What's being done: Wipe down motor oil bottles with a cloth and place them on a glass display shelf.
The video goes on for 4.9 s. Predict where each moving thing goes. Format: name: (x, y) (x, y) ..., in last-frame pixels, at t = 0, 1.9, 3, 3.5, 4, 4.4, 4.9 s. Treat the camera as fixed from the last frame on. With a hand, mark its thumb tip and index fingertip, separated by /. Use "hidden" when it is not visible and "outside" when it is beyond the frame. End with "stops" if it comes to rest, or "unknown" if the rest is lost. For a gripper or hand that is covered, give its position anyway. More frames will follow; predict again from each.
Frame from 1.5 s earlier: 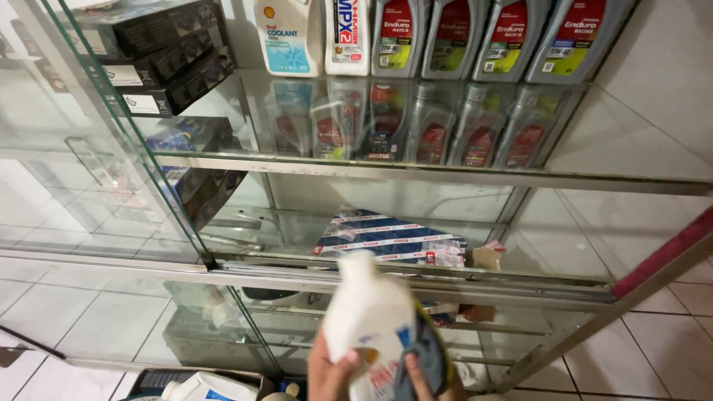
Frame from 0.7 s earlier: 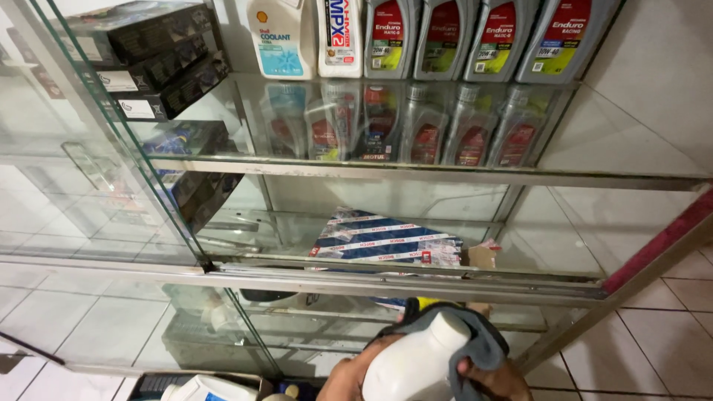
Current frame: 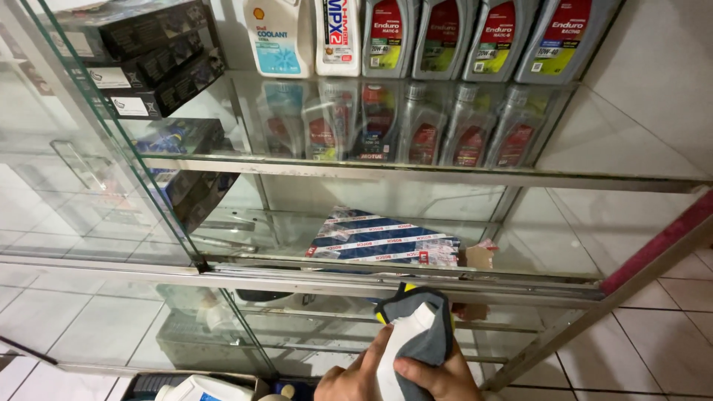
white Shell Helix 5W-30 oil bottle: (401, 359) (374, 331) (377, 296) (372, 302) (317, 286) (353, 289) (372, 255)
yellow and gray cloth: (426, 329) hidden (439, 314) (427, 314) (416, 314) (412, 240) (435, 238)
left hand: (381, 370)/(384, 325) (356, 325)/(357, 299) (350, 332)/(354, 317) (362, 311)/(355, 286) (311, 305)/(287, 281) (348, 310)/(309, 265) (349, 259)/(315, 226)

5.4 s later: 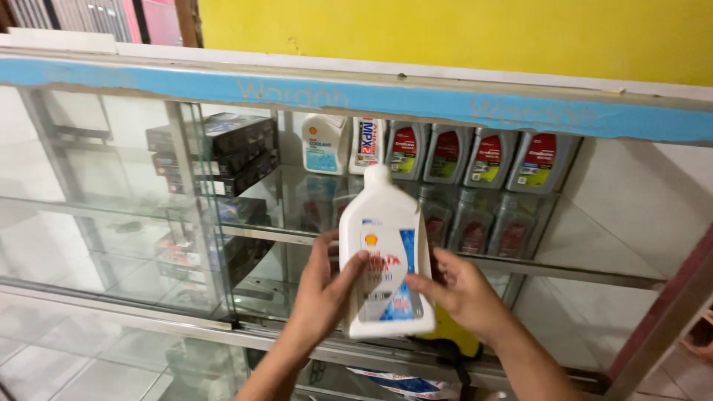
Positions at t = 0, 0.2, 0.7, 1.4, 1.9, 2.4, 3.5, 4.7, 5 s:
white Shell Helix 5W-30 oil bottle: (385, 258) (357, 215) (329, 161) (324, 153) (322, 152) (321, 151) (314, 144) (323, 156) (323, 156)
yellow and gray cloth: (455, 332) (455, 332) (455, 332) (455, 332) (455, 332) (455, 332) (455, 332) (438, 334) (446, 342)
left hand: (363, 254)/(346, 235) (340, 227)/(323, 203) (318, 182)/(308, 163) (312, 160)/(299, 145) (310, 157)/(299, 150) (317, 162)/(300, 155) (323, 154)/(301, 136) outside/(353, 398) outside/(378, 398)
right hand: (408, 281)/(406, 265) (382, 229)/(379, 225) (340, 171)/(356, 156) (339, 158)/(349, 145) (337, 159)/(350, 155) (337, 159)/(350, 152) (332, 171)/(342, 151) (453, 345)/(477, 342) (465, 343)/(475, 337)

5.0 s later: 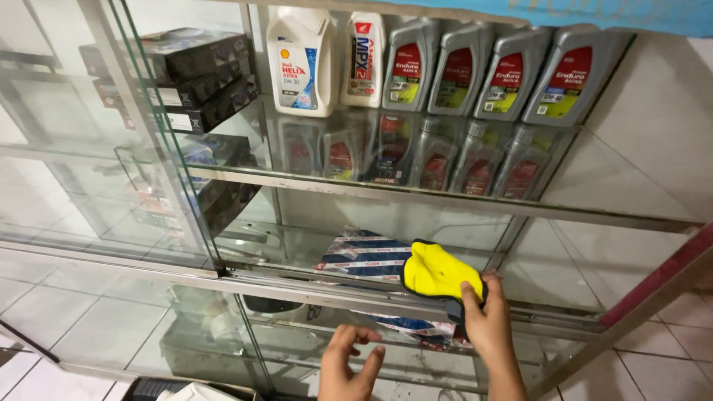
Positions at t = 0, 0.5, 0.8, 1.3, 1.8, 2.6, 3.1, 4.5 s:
yellow and gray cloth: (441, 276) (425, 347) (386, 365) (400, 385) (329, 387) (258, 395) outside (496, 330)
white Shell Helix 10W-30 oil bottle: (203, 395) (203, 395) (203, 395) (203, 395) (203, 395) outside outside (424, 324)
left hand: (379, 350)/(374, 340) (368, 344)/(380, 327) (368, 352)/(372, 346) (359, 382)/(357, 365) outside outside outside (416, 360)/(391, 303)
right hand: (464, 284)/(475, 277) (462, 330)/(457, 318) (395, 389)/(401, 330) (421, 386)/(416, 361) (335, 391)/(334, 364) outside/(266, 381) (272, 396)/(276, 365) outside/(516, 368)

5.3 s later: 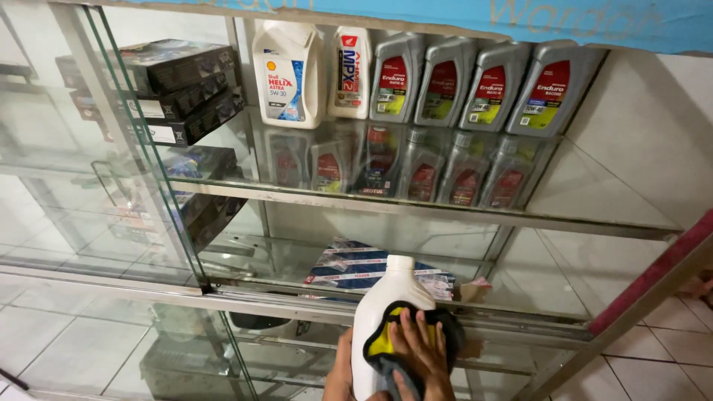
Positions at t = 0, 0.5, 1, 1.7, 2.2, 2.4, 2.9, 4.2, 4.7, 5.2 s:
yellow and gray cloth: (411, 340) (418, 329) (427, 312) (450, 319) (451, 335) (451, 340) (425, 328) hidden (438, 355) (469, 342)
white Shell Helix 10W-30 oil bottle: (392, 334) (392, 338) (391, 343) (396, 349) (395, 344) (403, 362) (387, 359) (390, 344) (387, 325) (393, 331)
right hand: (396, 362)/(397, 321) (408, 353)/(398, 328) (407, 347)/(396, 319) (444, 320)/(438, 315) unknown

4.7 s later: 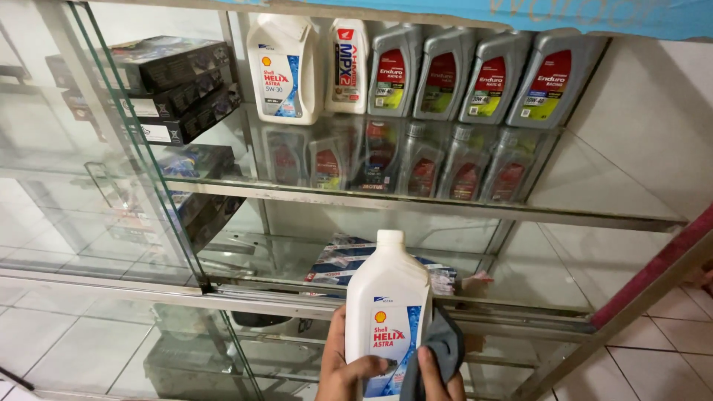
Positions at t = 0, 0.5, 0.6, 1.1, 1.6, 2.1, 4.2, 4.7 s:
yellow and gray cloth: (439, 351) (470, 337) (476, 335) (434, 370) (438, 361) (448, 338) (424, 342) (399, 326)
white Shell Helix 10W-30 oil bottle: (388, 322) (393, 327) (391, 334) (368, 319) (360, 322) (376, 350) (389, 358) (389, 306)
left hand: (376, 367)/(364, 299) (385, 353)/(367, 311) (382, 341)/(369, 308) (361, 328)/(343, 303) (368, 338)/(340, 308) (392, 372)/(353, 328) (364, 382)/(367, 360) (377, 356)/(372, 325)

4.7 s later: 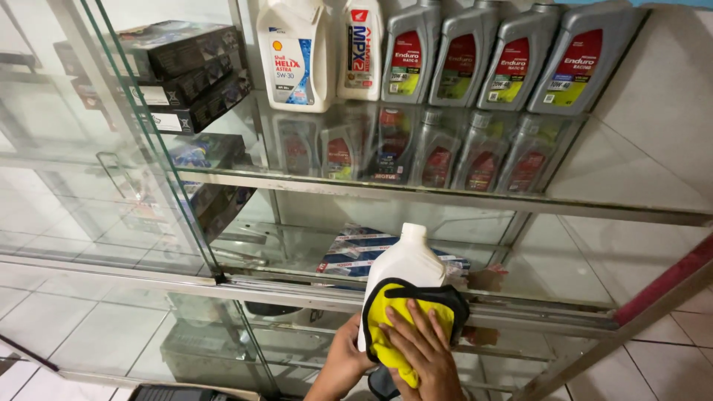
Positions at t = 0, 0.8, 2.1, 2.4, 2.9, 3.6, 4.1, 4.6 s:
yellow and gray cloth: (413, 322) (423, 262) (429, 259) (411, 255) (430, 287) (419, 230) (424, 232) (447, 266)
white Shell Helix 10W-30 oil bottle: (402, 301) (395, 304) (396, 282) (383, 295) (404, 280) (403, 285) (402, 288) (409, 286)
left hand: (389, 352)/(385, 320) (390, 346)/(391, 319) (391, 325)/(387, 272) (385, 325)/(382, 280) (383, 322)/(386, 278) (383, 325)/(391, 280) (382, 330)/(391, 283) (389, 330)/(395, 286)
right hand: (393, 361)/(387, 324) (411, 278)/(416, 241) (409, 281)/(409, 240) (383, 288)/(367, 252) (408, 296)/(427, 274) (411, 210)/(416, 191) (417, 210)/(418, 207) (451, 251)/(457, 241)

